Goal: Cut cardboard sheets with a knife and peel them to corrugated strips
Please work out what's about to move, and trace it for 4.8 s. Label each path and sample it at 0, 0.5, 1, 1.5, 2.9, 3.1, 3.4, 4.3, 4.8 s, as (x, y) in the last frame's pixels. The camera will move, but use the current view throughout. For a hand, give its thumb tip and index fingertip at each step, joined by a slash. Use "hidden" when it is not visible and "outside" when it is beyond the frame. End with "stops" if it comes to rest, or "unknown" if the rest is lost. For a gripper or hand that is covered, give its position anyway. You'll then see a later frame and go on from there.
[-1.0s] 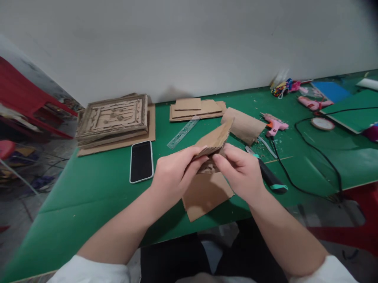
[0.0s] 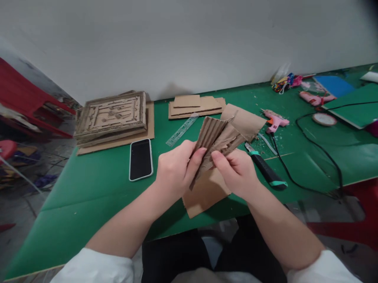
corrugated cardboard sheet: (215, 143) (204, 141) (208, 148) (212, 165) (233, 163) (240, 165) (241, 172) (226, 171) (221, 166)
flat smooth cardboard sheet: (201, 183) (201, 183) (201, 183) (193, 194) (180, 193) stops
left hand: (201, 150)/(197, 158) (200, 142)/(195, 154) (208, 151)/(200, 173) (205, 161)/(209, 179) (225, 147)/(221, 168) unknown
right hand: (214, 153)/(215, 171) (196, 163)/(206, 171) (214, 158)/(220, 169) (222, 162)/(224, 179) (236, 149)/(235, 165) (240, 157)/(242, 174) (247, 159)/(245, 179) (235, 147)/(224, 154) (230, 146)/(221, 155)

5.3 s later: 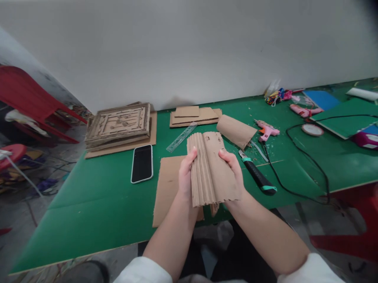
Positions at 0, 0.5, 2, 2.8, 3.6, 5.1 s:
corrugated cardboard sheet: (211, 168) (209, 165) (200, 160) (198, 153) (199, 161) (202, 193)
left hand: (197, 148)/(209, 146) (195, 147)/(204, 145) (198, 175)/(198, 169) (200, 175)/(203, 168) (212, 190)/(220, 184) (215, 179)/(213, 163)
right hand: (220, 150)/(215, 159) (221, 149)/(211, 152) (215, 168)/(209, 163) (203, 174)/(204, 172) (223, 160)/(230, 146) (212, 154)/(215, 158)

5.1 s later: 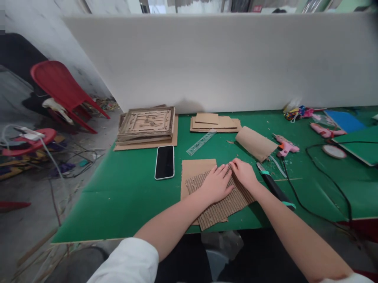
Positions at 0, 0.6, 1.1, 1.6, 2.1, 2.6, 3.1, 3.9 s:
corrugated cardboard sheet: (220, 198) (219, 199) (219, 196) (225, 197) (229, 210) (230, 205) (231, 207) (229, 209)
left hand: (235, 187)/(232, 171) (235, 187)/(232, 171) (235, 187)/(232, 171) (209, 185)/(207, 173) (227, 168)/(225, 166) (223, 165)/(221, 167) (224, 169)/(225, 169) (220, 175)/(221, 171)
right hand: (231, 163)/(233, 166) (233, 168)/(238, 172) (235, 169)/(239, 174) (237, 167)/(238, 171) (231, 170)/(232, 172) (235, 172)/(233, 168) (237, 173)/(232, 173) (237, 180)/(236, 177)

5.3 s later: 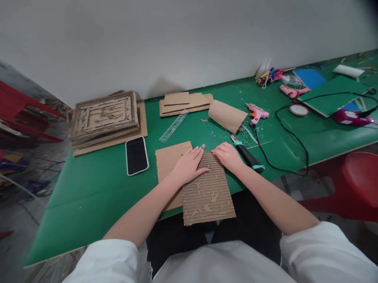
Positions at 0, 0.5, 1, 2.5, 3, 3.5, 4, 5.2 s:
corrugated cardboard sheet: (207, 189) (207, 188) (207, 187) (205, 155) (210, 153) (210, 154) (208, 154) (206, 155)
black and teal utility knife: (247, 156) (247, 156) (247, 156) (217, 155) (199, 158) (197, 159) (221, 153) (221, 153)
left hand: (209, 171)/(204, 151) (205, 164)/(203, 151) (202, 161)/(202, 152) (189, 155)/(182, 146) (183, 146)/(183, 146) stops
right hand: (214, 154)/(211, 154) (208, 159)/(205, 154) (213, 155)/(210, 151) (220, 151)/(214, 144) (197, 149)/(193, 139) (196, 150)/(191, 141) (257, 119)/(259, 122) (259, 116)/(258, 122)

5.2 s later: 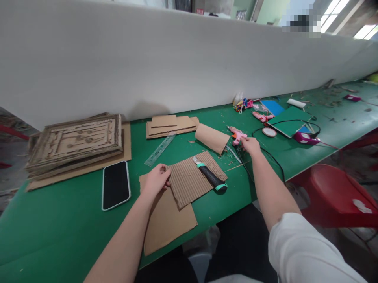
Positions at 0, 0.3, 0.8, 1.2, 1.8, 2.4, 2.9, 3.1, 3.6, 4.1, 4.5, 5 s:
black and teal utility knife: (210, 176) (210, 176) (207, 170) (188, 179) stops
right hand: (240, 138)/(240, 143) (213, 159)/(217, 161) (206, 171)/(200, 160) (187, 174)/(178, 165) (186, 172)/(180, 164) (185, 174)/(177, 166) (184, 174)/(176, 166) (184, 174)/(176, 167) (184, 175)/(176, 166) (185, 175)/(177, 165) (185, 176)/(181, 164) (183, 177)/(179, 166)

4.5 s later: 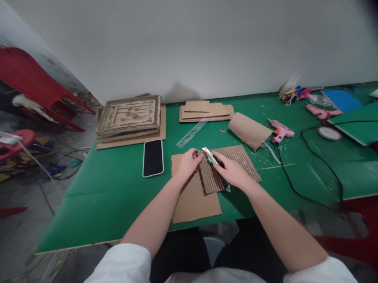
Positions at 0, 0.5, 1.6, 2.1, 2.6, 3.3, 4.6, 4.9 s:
corrugated cardboard sheet: (228, 167) (228, 168) (229, 166) (227, 166) (226, 166) (230, 165) (218, 167) (218, 167)
black and teal utility knife: (217, 167) (215, 168) (216, 168) (217, 165) (216, 165) (216, 163) (203, 196) (222, 211)
clear plastic ruler: (191, 134) (191, 134) (191, 134) (191, 134) (191, 134) (191, 134) (183, 169) (190, 172)
left hand: (204, 155)/(201, 154) (201, 154)/(201, 156) (202, 155)/(200, 155) (201, 153)/(198, 155) (201, 154)/(198, 155) (207, 176)/(205, 159) (186, 177)/(185, 173) (193, 184)/(192, 178)
right hand: (216, 164)/(213, 151) (214, 164)/(210, 152) (214, 164)/(208, 152) (213, 159)/(207, 150) (211, 156)/(206, 151) (214, 161)/(212, 149) (211, 200)/(202, 192) (228, 211)/(220, 209)

